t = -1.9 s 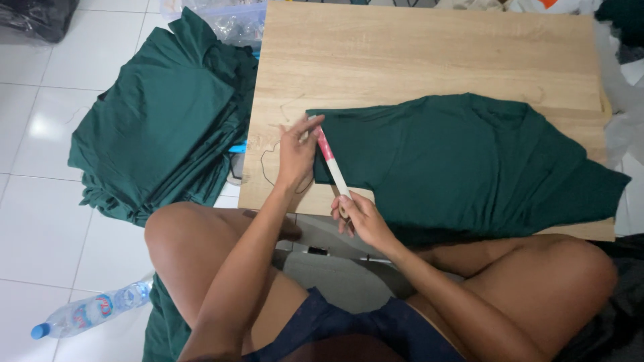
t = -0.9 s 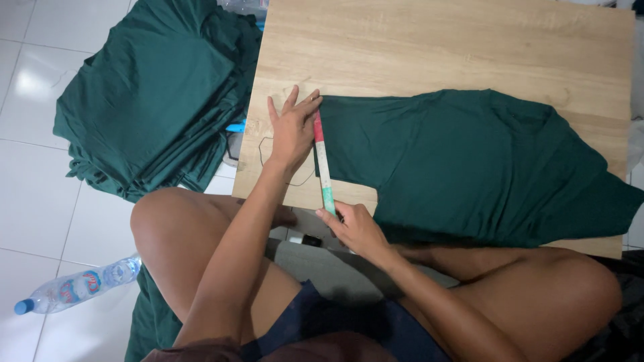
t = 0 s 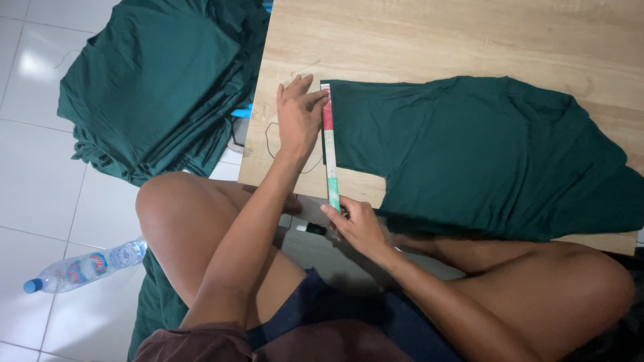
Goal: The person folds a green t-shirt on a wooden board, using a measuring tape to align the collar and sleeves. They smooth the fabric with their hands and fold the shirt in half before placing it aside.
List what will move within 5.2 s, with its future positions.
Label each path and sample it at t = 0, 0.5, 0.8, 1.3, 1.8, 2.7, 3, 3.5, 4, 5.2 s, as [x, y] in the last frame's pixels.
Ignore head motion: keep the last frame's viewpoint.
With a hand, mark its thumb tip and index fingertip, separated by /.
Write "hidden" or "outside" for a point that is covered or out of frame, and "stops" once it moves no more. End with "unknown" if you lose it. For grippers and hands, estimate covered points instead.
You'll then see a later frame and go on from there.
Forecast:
left hand: [328, 98]/[328, 94] [329, 129]/[325, 90] [328, 127]/[325, 89] [330, 125]/[324, 80] [320, 96]/[326, 92] [322, 88]/[329, 86] [322, 94]/[331, 83] [321, 95]/[326, 88] [325, 138]/[325, 85] [330, 141]/[327, 87]

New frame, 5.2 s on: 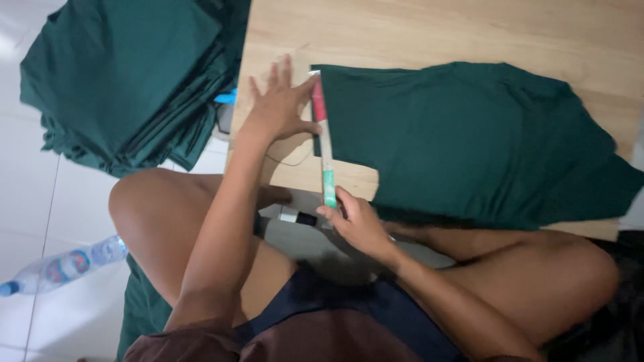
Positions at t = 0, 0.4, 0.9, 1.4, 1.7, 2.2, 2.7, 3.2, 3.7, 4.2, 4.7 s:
green t-shirt: [481, 146] [481, 146] [481, 146] [454, 151] [427, 151] [403, 140] [392, 131] [414, 160] [428, 156] [421, 142] [410, 129]
multicolored measuring tape: [326, 146] [380, 172] [383, 177] [391, 204] [368, 163] [326, 121] [318, 128] [324, 157] [350, 191] [413, 262] [394, 220]
left hand: [321, 134]/[317, 76] [376, 182]/[393, 161] [388, 188]/[389, 173] [392, 208]/[395, 194] [365, 167]/[370, 150] [331, 124]/[324, 112] [321, 130]/[318, 109] [326, 164]/[324, 150] [348, 198]/[339, 186] [413, 259]/[405, 259] [397, 218]/[383, 221]
right hand: [320, 208]/[327, 209] [372, 184]/[386, 166] [390, 190]/[399, 158] [426, 172]/[485, 144] [422, 172]/[463, 141] [412, 159]/[446, 131] [430, 156]/[460, 128] [489, 124]/[502, 92] [464, 205]/[490, 157] [431, 192]/[458, 146] [441, 158]/[471, 121]

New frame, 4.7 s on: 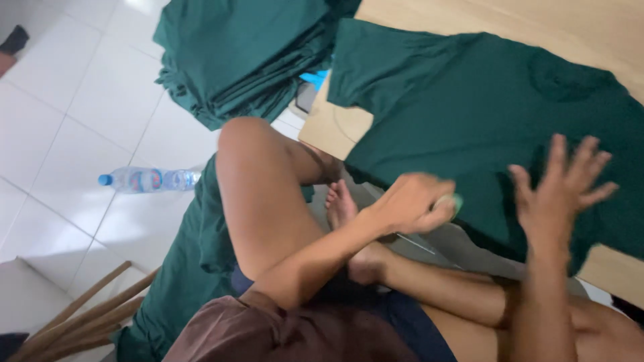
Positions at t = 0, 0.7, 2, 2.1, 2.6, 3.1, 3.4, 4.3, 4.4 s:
green t-shirt: [488, 136] [481, 136] [505, 108] stops
multicolored measuring tape: [450, 205] hidden [494, 149] [475, 178] [447, 207] [444, 166] [442, 190] [452, 181] [452, 190]
left hand: [454, 203]/[439, 204] [443, 132]/[438, 134] [488, 158]/[499, 140] [470, 186]/[482, 171] [451, 219]/[462, 201] [453, 176]/[449, 162] [438, 201]/[443, 186] [453, 183]/[454, 188] [448, 189]/[446, 194]
right hand: [515, 167]/[560, 138] [499, 146]/[547, 122] [476, 173]/[515, 143] [459, 189]/[488, 162] [413, 226]/[444, 171] [438, 197]/[463, 166] [452, 199]/[453, 174] [452, 197]/[464, 177] [456, 199]/[464, 172]

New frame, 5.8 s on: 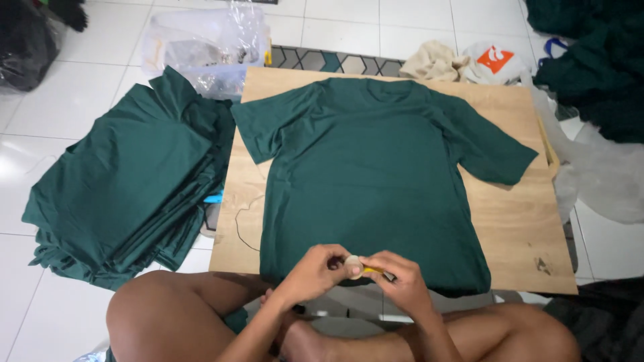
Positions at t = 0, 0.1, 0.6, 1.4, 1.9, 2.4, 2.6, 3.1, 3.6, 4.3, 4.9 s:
green t-shirt: [370, 181] [370, 181] [370, 181] [370, 181] [370, 181] [370, 181] [370, 181] [369, 179] [367, 196] [352, 157] [372, 124]
multicolored measuring tape: [355, 265] [355, 265] [355, 274] [360, 257] [359, 269] [516, 215] [508, 213] stops
left hand: [361, 267]/[350, 272] [363, 267]/[351, 273] [361, 286]/[371, 253] [363, 261]/[357, 251] [363, 275]/[368, 249] [339, 237]/[338, 225] [316, 214]/[310, 200] [283, 185]/[273, 186] [254, 167]/[257, 157] [117, 96]/[101, 67] [59, 54]/[68, 40]
right hand: [366, 271]/[360, 260] [365, 272]/[357, 260] [362, 284]/[357, 272] [363, 267]/[369, 262] [360, 280]/[357, 255] [501, 218]/[518, 207] [497, 216]/[518, 207] [455, 206]/[477, 195] [489, 175]/[491, 170] [592, 93]/[627, 58] outside

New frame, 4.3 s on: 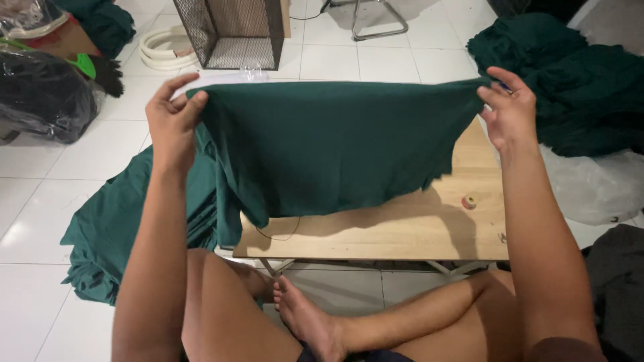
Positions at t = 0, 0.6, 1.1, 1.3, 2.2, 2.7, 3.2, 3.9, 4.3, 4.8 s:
green t-shirt: [337, 141] [347, 115] [341, 142] [341, 118] [343, 192] [345, 192] stops
left hand: [206, 92]/[198, 79] [185, 70]/[188, 65] [211, 100]/[211, 95] [203, 76]/[203, 74] [245, 244]/[246, 234] [311, 219]/[296, 201] [326, 240]/[305, 206] [328, 247]/[304, 209] [408, 216]/[402, 190] [444, 184]/[434, 162]
right hand: [478, 90]/[491, 69] [512, 58]/[527, 47] [466, 87]/[468, 84] [476, 65]/[477, 59] [440, 240]/[437, 233] [464, 212]/[476, 191] [399, 210]/[406, 192] [457, 202]/[458, 184] [463, 180]/[464, 181] [467, 190]/[471, 196]

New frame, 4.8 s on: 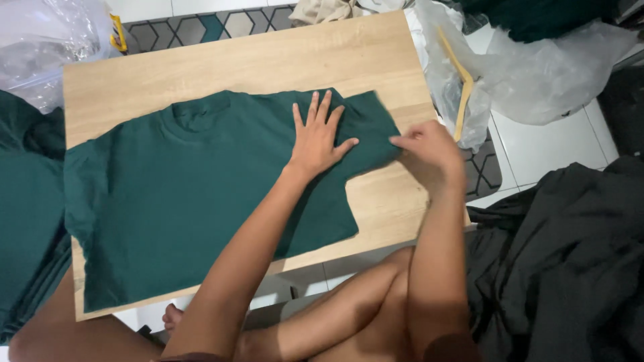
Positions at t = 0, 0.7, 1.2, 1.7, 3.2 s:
green t-shirt: [221, 191] [222, 184] [232, 184] [280, 191] [274, 188]
left hand: [357, 142]/[342, 109] [241, 151]/[222, 126] [142, 201]/[92, 181] [124, 198]/[87, 182] [57, 200]/[47, 200]
right hand: [389, 143]/[397, 147] [385, 117]/[388, 104] [343, 137]/[333, 128] [394, 139]/[387, 129] [318, 157]/[314, 157]

